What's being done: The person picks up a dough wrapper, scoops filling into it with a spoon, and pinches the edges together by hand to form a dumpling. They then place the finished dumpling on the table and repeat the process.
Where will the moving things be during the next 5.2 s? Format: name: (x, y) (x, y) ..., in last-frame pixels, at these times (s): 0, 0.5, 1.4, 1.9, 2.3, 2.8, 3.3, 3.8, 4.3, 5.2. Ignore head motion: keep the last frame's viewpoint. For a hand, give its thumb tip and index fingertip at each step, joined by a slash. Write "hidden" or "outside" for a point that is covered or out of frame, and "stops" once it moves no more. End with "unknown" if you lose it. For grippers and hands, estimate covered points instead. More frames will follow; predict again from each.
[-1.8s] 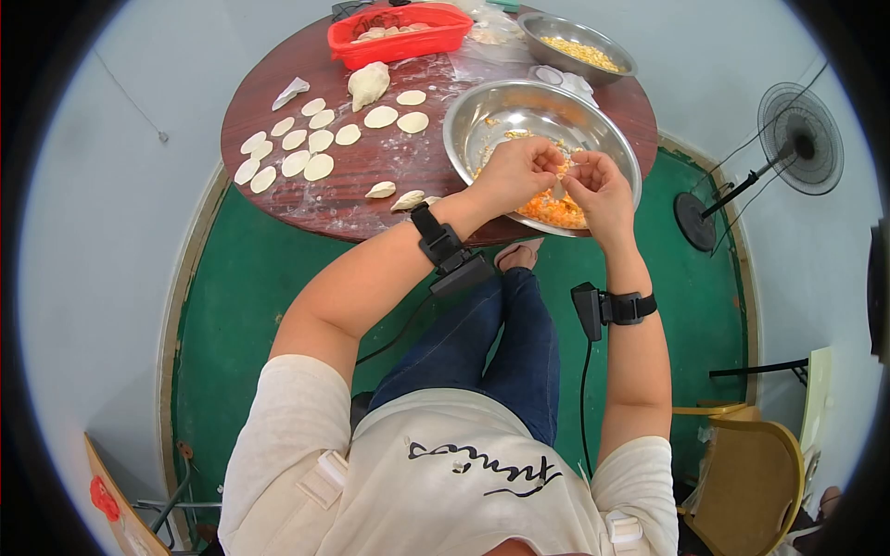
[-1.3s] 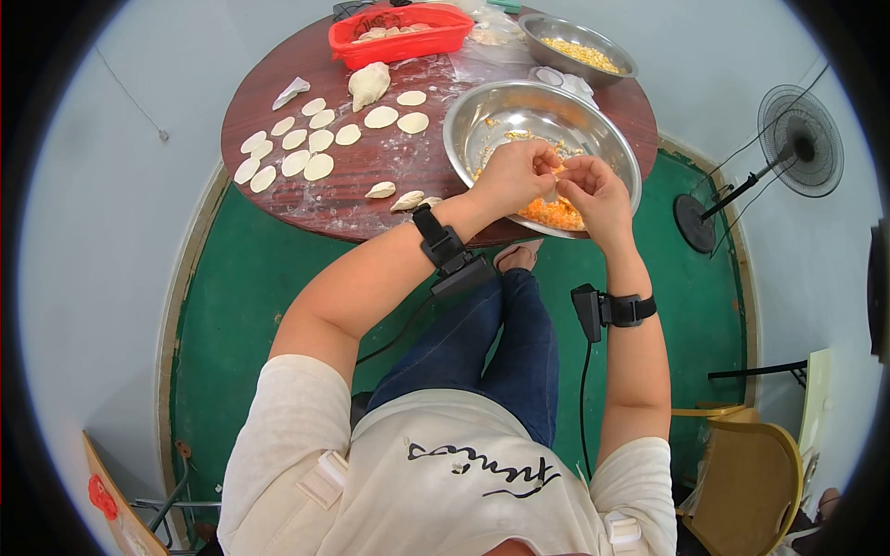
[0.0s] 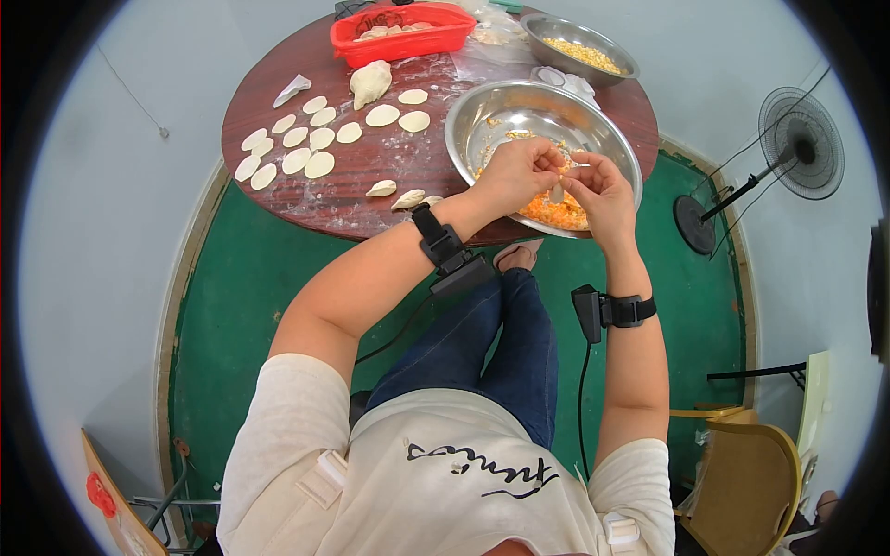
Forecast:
white dumpling: (560, 182) (559, 185) (573, 210) (523, 294) (507, 310) (501, 318) (524, 318) (545, 324) (535, 332) (529, 333)
left hand: (554, 179)/(558, 165) (556, 178)/(559, 168) (552, 196)/(558, 189) (497, 284)/(508, 275) (481, 298)/(493, 290) (475, 302)/(484, 300) (542, 179)/(540, 163) (538, 188)/(555, 173) (507, 323)/(518, 318) (497, 324)/(507, 321)
right hand: (566, 180)/(572, 158) (573, 172)/(572, 157) (573, 226)/(581, 179) (523, 308)/(524, 278) (509, 323)/(510, 296) (501, 332)/(502, 307) (525, 331)/(530, 306) (544, 333)/(549, 310) (536, 345)/(540, 319) (527, 344)/(533, 320)

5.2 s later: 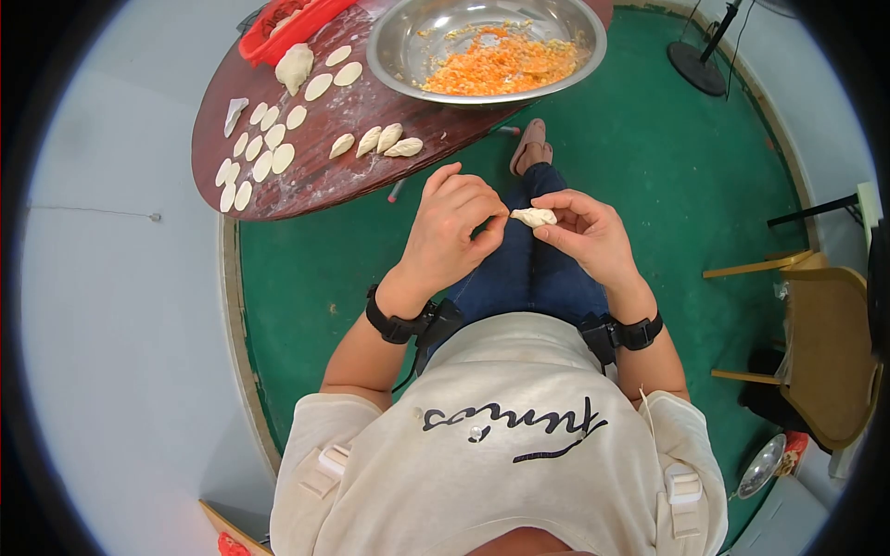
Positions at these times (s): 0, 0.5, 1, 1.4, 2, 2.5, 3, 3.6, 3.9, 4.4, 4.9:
white dumpling: (535, 217) (538, 217) (533, 216) (552, 208) (530, 222) (521, 226) stops
left hand: (496, 219)/(502, 212) (502, 221)/(507, 213) (439, 44)/(437, 47) (444, 45)/(437, 39) (510, 234)/(512, 217) (498, 233)/(500, 217) (499, 233)/(503, 216) (515, 235)/(517, 216) (513, 235)/(516, 218) (503, 238)/(501, 218) (497, 238)/(497, 226)

